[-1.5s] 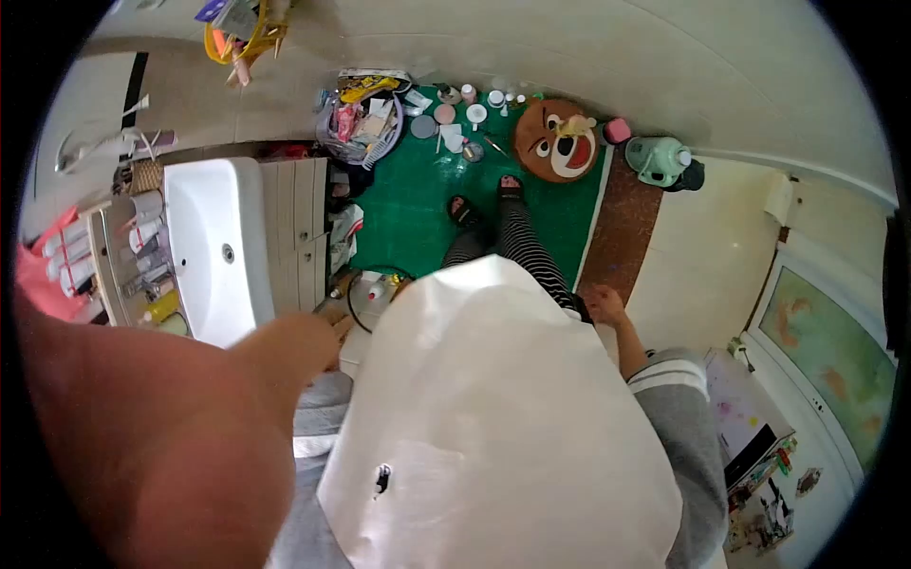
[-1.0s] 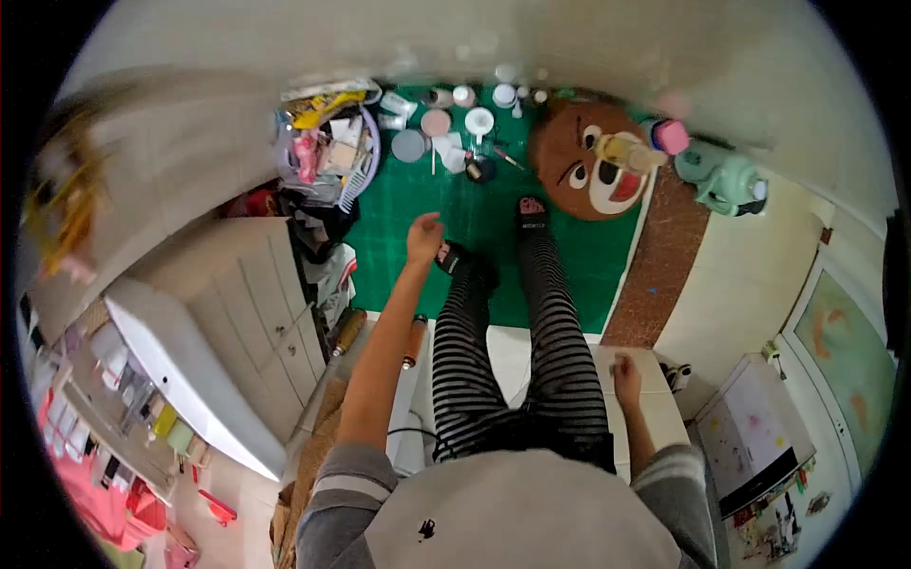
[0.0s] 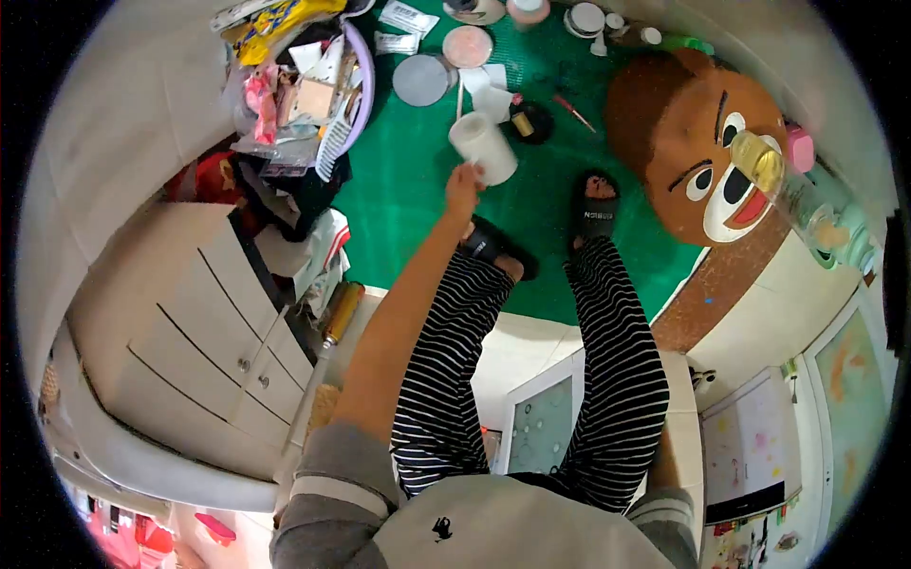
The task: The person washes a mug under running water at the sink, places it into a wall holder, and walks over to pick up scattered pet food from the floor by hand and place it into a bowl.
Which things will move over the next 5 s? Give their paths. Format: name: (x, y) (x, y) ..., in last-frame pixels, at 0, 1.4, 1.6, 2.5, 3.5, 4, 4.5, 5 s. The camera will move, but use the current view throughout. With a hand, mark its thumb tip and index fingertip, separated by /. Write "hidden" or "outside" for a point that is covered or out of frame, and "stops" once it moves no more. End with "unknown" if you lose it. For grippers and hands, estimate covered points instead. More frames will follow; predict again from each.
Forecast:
white mug with orange cartoon print: (483, 148) outside outside (140, 463) (137, 474) (152, 468) (139, 465) (169, 473)
chrome faucet lever: (119, 430) (119, 430) (119, 430) (116, 460) (118, 474) stops
left hand: (470, 163)/(480, 173) outside (184, 564)/(190, 556) (151, 444)/(160, 431) (148, 431)/(148, 429) (163, 432)/(157, 421) (150, 453)/(144, 441) (169, 438)/(171, 423)

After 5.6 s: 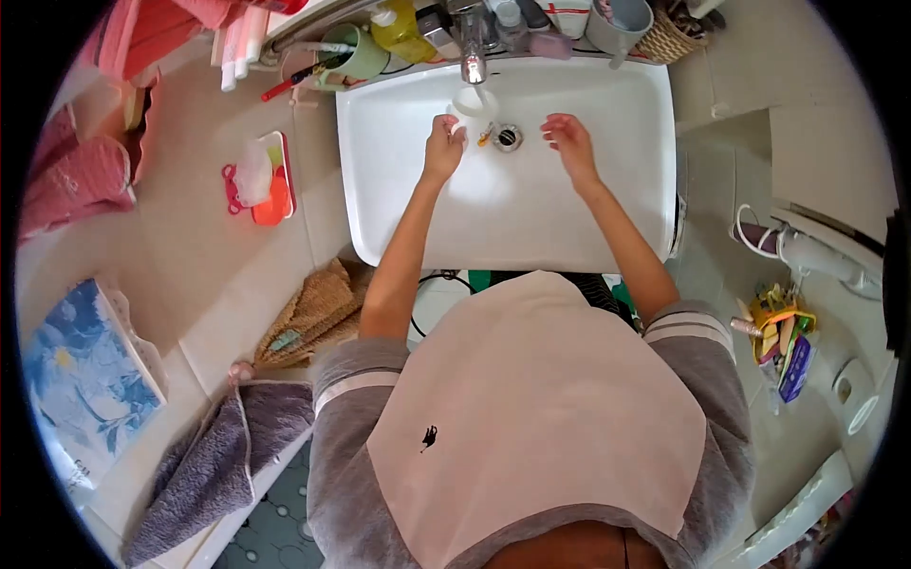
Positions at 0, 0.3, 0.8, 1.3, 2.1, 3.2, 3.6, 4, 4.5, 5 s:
white mug with orange cartoon print: (474, 114) (494, 126) (504, 133) (490, 116) (497, 122) (476, 115) (473, 116) (484, 120) (499, 144) (500, 142)
left hand: (466, 129)/(454, 123) (488, 130)/(473, 136) (508, 149)/(493, 141) (496, 136)/(478, 144) (506, 140)/(489, 137) (483, 124)/(465, 122) (481, 126)/(466, 120) (493, 122)/(476, 117) (484, 115)/(481, 136) (467, 115)/(467, 135)
right hand: (553, 133)/(547, 120) (541, 115)/(531, 108) (528, 141)/(528, 143) (491, 127)/(495, 115) (494, 102)/(486, 103) (493, 136)/(488, 128) (486, 110)/(475, 112) (469, 115)/(464, 124) (489, 107)/(494, 112) (482, 114)/(483, 106)

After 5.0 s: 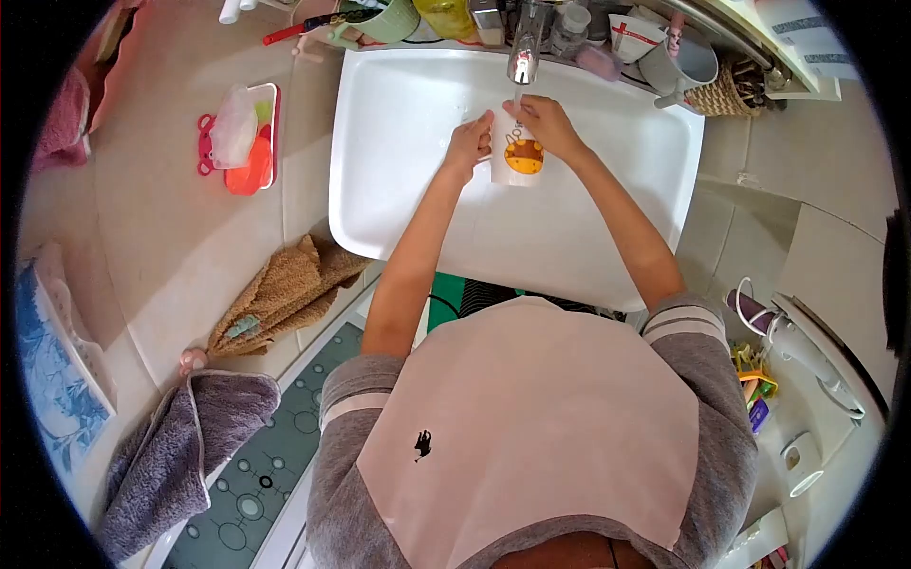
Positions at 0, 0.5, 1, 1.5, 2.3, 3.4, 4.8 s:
white mug with orange cartoon print: (518, 148) (510, 131) (523, 146) (501, 150) (497, 145) (502, 144) (522, 140)
left hand: (488, 110)/(483, 131) (473, 110)/(479, 133) (487, 138)/(493, 132) (473, 154)/(475, 154) (479, 145)/(473, 144) (485, 145)/(479, 144) (491, 155)/(495, 165)
right hand: (508, 115)/(509, 105) (518, 120)/(531, 109) (530, 164)/(544, 116) (524, 166)/(515, 145) (500, 158)/(498, 156) (505, 146)/(507, 143) (504, 175)/(531, 118)

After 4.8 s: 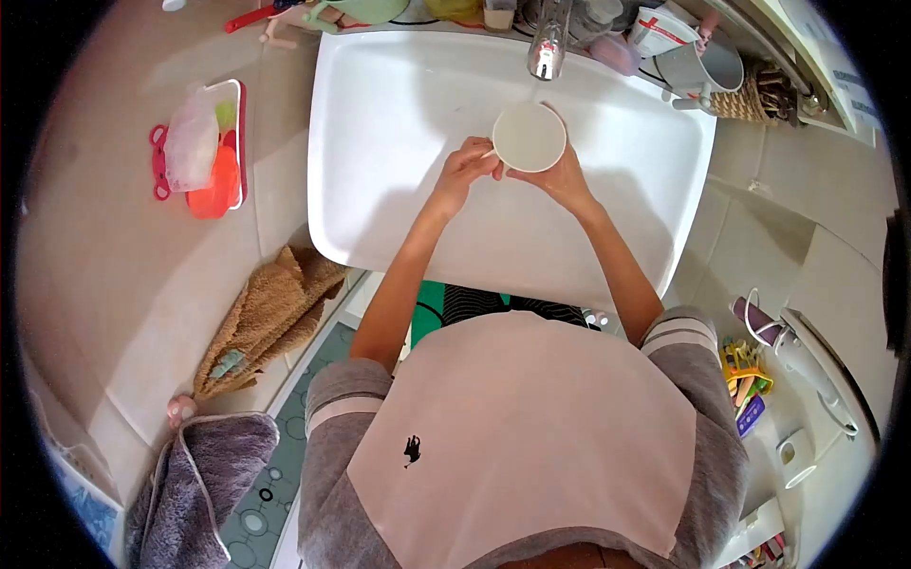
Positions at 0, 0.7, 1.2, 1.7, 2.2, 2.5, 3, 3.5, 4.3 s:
white mug with orange cartoon print: (530, 138) (495, 151) (485, 124) (478, 135) (496, 139) (503, 135) (517, 148) (523, 115) (501, 119)
left hand: (496, 155)/(500, 165) (481, 177)/(484, 173) (490, 158)/(495, 162) (478, 175)/(491, 168) (499, 161)/(487, 153) (512, 162)/(495, 158) (484, 110)/(502, 122) (500, 88)/(512, 93) (498, 126)/(489, 108)
right hand: (509, 175)/(538, 112) (535, 160)/(530, 128) (521, 127)/(515, 126) (515, 119)/(510, 142) (516, 144)/(513, 130) (516, 128)/(521, 142) (525, 159)/(539, 119) (553, 126)/(548, 110) (528, 159)/(529, 123)

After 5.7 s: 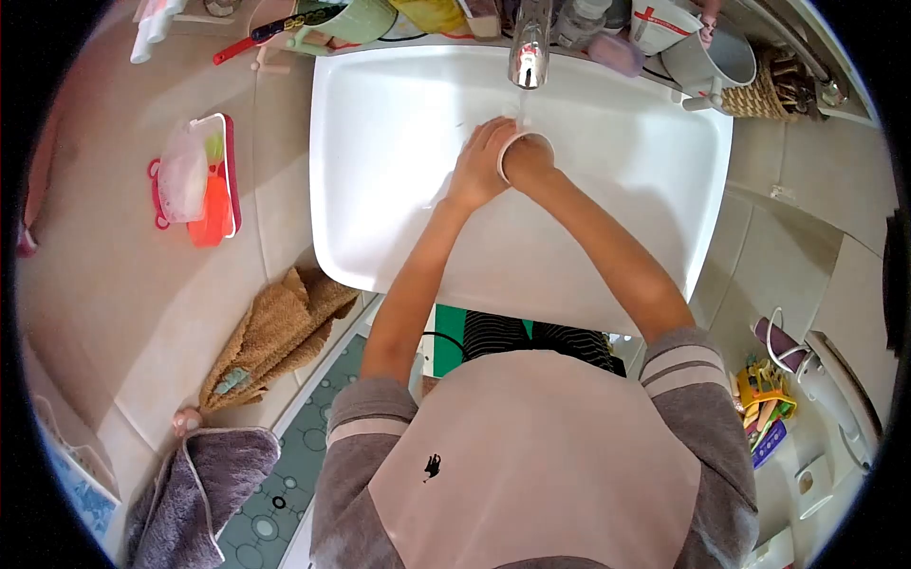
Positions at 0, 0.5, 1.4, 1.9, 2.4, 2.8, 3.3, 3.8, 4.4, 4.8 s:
white mug with orange cartoon print: (518, 156) (518, 145) (526, 155) (503, 133) (508, 128) (517, 151) (517, 159) (516, 135) (492, 169) (447, 195)
left hand: (522, 171)/(520, 128) (522, 155)/(513, 118) (526, 161)/(524, 127) (518, 147)/(510, 108) (523, 146)/(490, 100) (515, 159)/(514, 123) (516, 165)/(528, 137) (507, 150)/(509, 110) (504, 198)/(488, 140) (450, 211)/(435, 164)
right hand: (506, 165)/(503, 144) (502, 138)/(505, 133) (502, 148)/(501, 133) (500, 142)/(495, 138) (552, 149)/(543, 136) (503, 155)/(494, 141) (503, 162)/(496, 152) (560, 147)/(548, 132) (599, 39)/outside (557, 135)/(548, 103)

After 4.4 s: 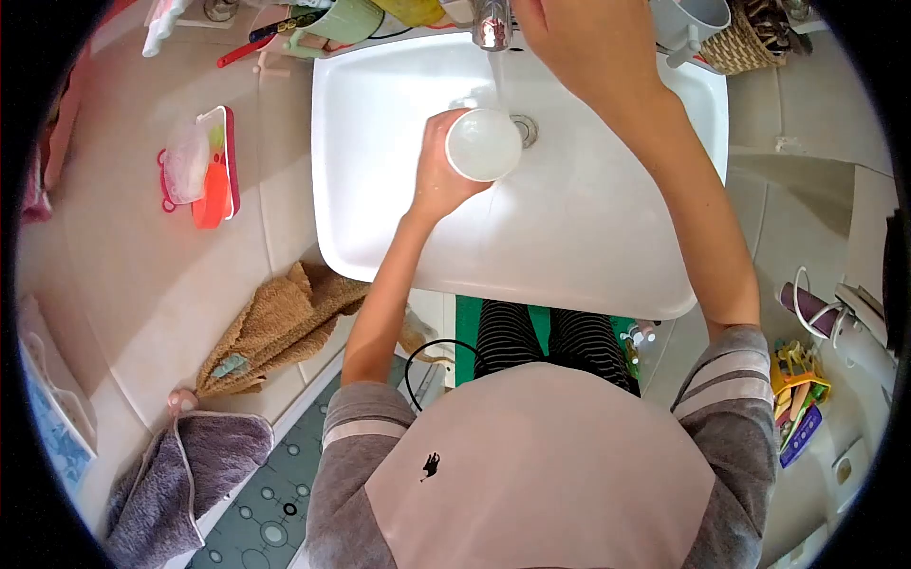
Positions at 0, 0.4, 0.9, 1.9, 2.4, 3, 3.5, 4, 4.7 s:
white mug with orange cartoon print: (481, 145) (435, 170) (408, 182) (467, 159) (442, 185) (413, 192) (349, 224) (410, 237) (512, 406)
left hand: (497, 175)/(474, 116) (442, 189)/(419, 138) (444, 205)/(376, 142) (476, 194)/(453, 121) (452, 197)/(473, 163) (418, 195)/(416, 147) (386, 246)/(302, 174) (437, 287)/(383, 173) (529, 401)/(510, 421)
right hand: outside (540, 102)/(526, 71) (529, 159)/(523, 138) (557, 185)/(546, 164) (588, 233)/(584, 189) (564, 256)/(558, 205) (495, 216)/(474, 154) (452, 94)/(458, 50) (507, 299)/(499, 274)

